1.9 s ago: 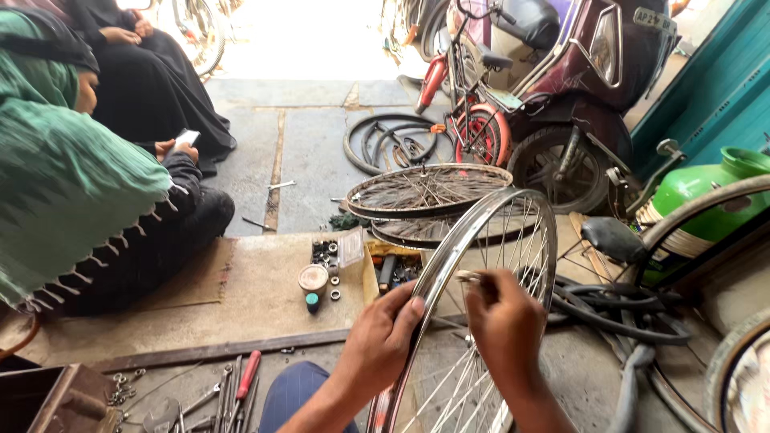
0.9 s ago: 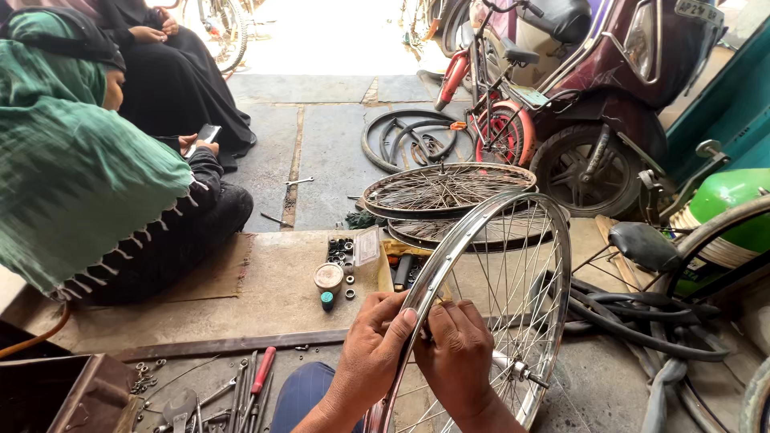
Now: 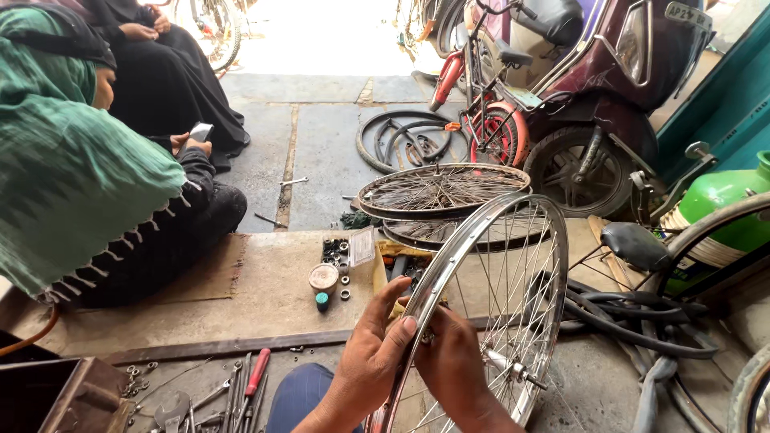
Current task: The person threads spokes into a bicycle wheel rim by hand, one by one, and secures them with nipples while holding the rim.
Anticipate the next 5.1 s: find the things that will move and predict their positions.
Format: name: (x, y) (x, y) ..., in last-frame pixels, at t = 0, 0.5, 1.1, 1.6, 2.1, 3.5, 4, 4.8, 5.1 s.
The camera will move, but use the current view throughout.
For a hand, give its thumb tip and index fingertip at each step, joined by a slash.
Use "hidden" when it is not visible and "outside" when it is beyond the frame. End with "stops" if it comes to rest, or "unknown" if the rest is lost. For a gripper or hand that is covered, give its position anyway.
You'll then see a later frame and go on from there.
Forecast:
shiny chrome spoked bicycle wheel: (479, 327) (478, 326) (479, 328) (483, 321) (485, 318) (512, 287) (485, 275) stops
small round metal spoke wrench: (428, 337) (432, 323) (429, 321) (420, 369) (415, 352) (464, 280) (443, 298) (426, 301) (425, 303)
left hand: (411, 321)/(406, 283) (411, 317)/(409, 285) (393, 350)/(398, 319) (400, 353)/(402, 319) (391, 354)/(397, 322) (432, 302)/(439, 280) (397, 297)/(402, 277) (405, 297)/(408, 276) (403, 299)/(409, 279)
right hand: (417, 327)/(406, 303) (411, 329)/(425, 311) (425, 323)/(428, 311) (416, 349)/(403, 345) (412, 379)/(401, 354) (456, 304)/(455, 293) (433, 311)/(443, 303) (422, 301)/(414, 287) (424, 304)/(415, 291)

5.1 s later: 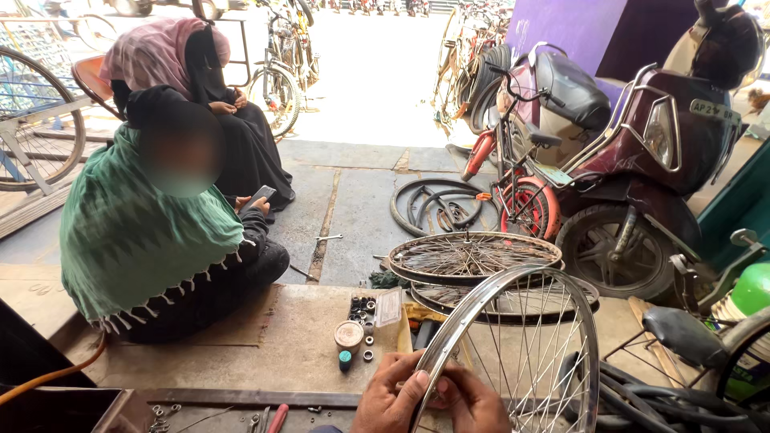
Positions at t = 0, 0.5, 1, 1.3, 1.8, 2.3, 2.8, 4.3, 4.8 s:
shiny chrome spoked bicycle wheel: (510, 358) (507, 360) (503, 363) (502, 361) (498, 365) (502, 368) (500, 366) (513, 375) (516, 378)
small round metal spoke wrench: (444, 379) (442, 381) (439, 376) (433, 386) (434, 395) (436, 385) (434, 401) hidden (463, 388)
left hand: (421, 373)/(430, 352) (421, 374)/(424, 357) (420, 382)/(416, 359) (413, 380)/(416, 359) (413, 378)/(417, 363) (417, 384)/(420, 370) (404, 418)/(408, 389) (426, 409)/(439, 381) (441, 377)/(448, 362)
right hand: (443, 380)/(436, 365) (417, 381)/(443, 380) (434, 405)/(426, 381) (417, 396)/(427, 388) (446, 398)/(442, 383) (412, 390)/(435, 385) (435, 398)/(440, 384) (442, 427)/(447, 411) (443, 404)/(455, 396)

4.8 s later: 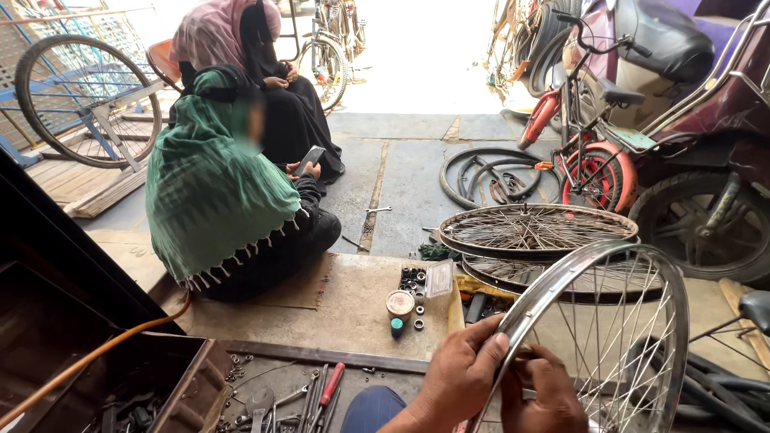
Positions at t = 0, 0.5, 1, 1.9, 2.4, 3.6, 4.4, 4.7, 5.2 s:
shiny chrome spoked bicycle wheel: (587, 346) (572, 351) (564, 352) (558, 352) (558, 353) (560, 359) (555, 352) (557, 348) (576, 336)
small round metal spoke wrench: (523, 352) (506, 359) (505, 355) (495, 347) (494, 342) (481, 371) (480, 374) (493, 363) (493, 374)
left hand: (502, 338)/(509, 325) (491, 336)/(500, 322) (489, 336)/(497, 326) (481, 332)/(490, 319) (464, 353)/(473, 330) (459, 369)/(467, 341) (446, 388)/(447, 362) (449, 392)/(448, 364) (473, 361)/(480, 333)
right hand: (500, 366)/(514, 360) (494, 373)/(505, 349) (491, 370)/(504, 352) (487, 357)/(493, 337) (497, 357)/(505, 345) (463, 378)/(485, 361) (482, 381)/(490, 365) (499, 372)/(504, 352) (493, 365)/(481, 353)

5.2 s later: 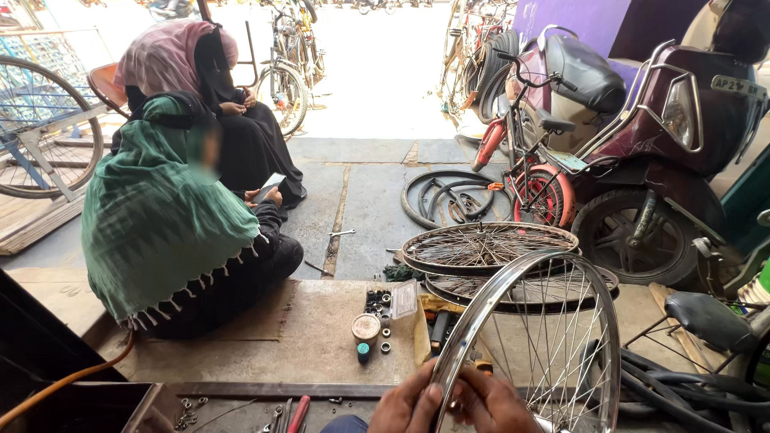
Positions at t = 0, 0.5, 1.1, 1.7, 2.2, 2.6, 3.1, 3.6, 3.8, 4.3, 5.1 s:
shiny chrome spoked bicycle wheel: (527, 351) (528, 353) (517, 353) (512, 352) (512, 354) (512, 358) (528, 356) (519, 359) (515, 360) stops
small round metal spoke wrench: (456, 397) (452, 393) (448, 389) (452, 388) (440, 385) (445, 391) (466, 432) (459, 393) (448, 391) stops
left hand: (435, 386)/(442, 356) (434, 378)/(438, 354) (427, 380)/(430, 350) (425, 376)/(434, 374) (424, 376)/(427, 354) (417, 409)/(415, 376) (439, 414)/(439, 381) (443, 368)/(453, 347) (431, 375)/(436, 352) (433, 379)/(435, 359) (422, 393)/(428, 367)
right hand: (455, 388)/(445, 377) (443, 387)/(454, 381) (442, 404)/(442, 379) (460, 404)/(462, 384) (438, 396)/(440, 363) (440, 398)/(450, 380) outside/(468, 419) (447, 400)/(448, 370) (435, 403)/(448, 383) (429, 403)/(439, 359) (447, 404)/(451, 378)

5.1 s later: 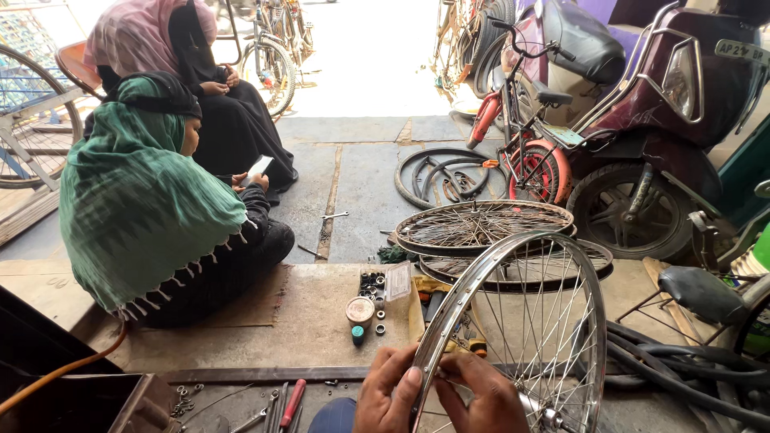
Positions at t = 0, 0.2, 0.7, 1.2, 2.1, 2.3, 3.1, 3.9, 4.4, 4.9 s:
small round metal spoke wrench: (440, 372) (440, 378) (439, 392) (439, 403) (446, 375) (444, 367) (447, 372) (436, 404) (438, 391) (444, 371)
left hand: (413, 373)/(420, 347) (408, 386)/(410, 357) (404, 383)/(400, 356) (408, 391)/(403, 363) (434, 354)/(439, 330) (428, 356)/(426, 335) (423, 376)/(426, 365) (404, 393)/(400, 364) (421, 380)/(423, 348) (426, 353)/(433, 328)
right hand: (438, 383)/(443, 358) (442, 378)/(444, 358) (435, 364)/(434, 342) (448, 401)/(448, 391) (441, 376)/(451, 368) (444, 387)/(438, 359) (439, 390)/(448, 374) (437, 416)/(439, 406) (442, 384)/(435, 366) (434, 378)/(435, 342)

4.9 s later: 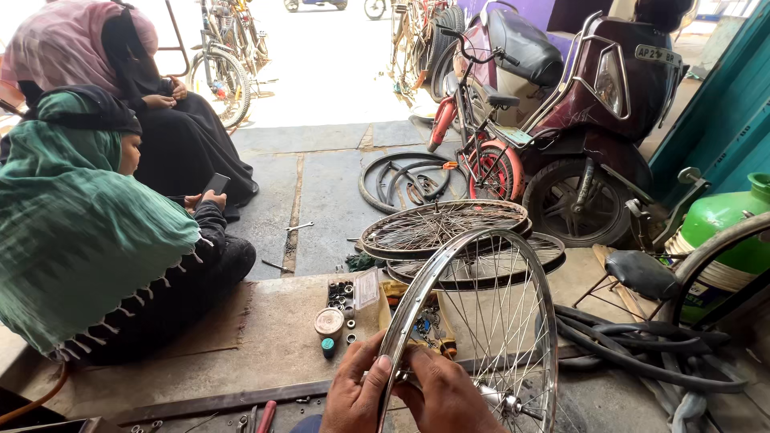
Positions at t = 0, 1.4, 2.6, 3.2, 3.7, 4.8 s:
small round metal spoke wrench: (402, 374) (410, 399) (409, 360) (399, 372) (393, 404) (406, 371)
left hand: (384, 358)/(390, 333) (372, 399)/(367, 373) (383, 365)/(372, 335) (371, 368)/(381, 361) (369, 395)/(366, 369) (385, 366)/(386, 346)
right hand: (393, 382)/(392, 347) (419, 403)/(417, 393) (408, 384)/(403, 376) (392, 388)/(405, 373) (400, 402)/(393, 393) (394, 381)/(405, 356)

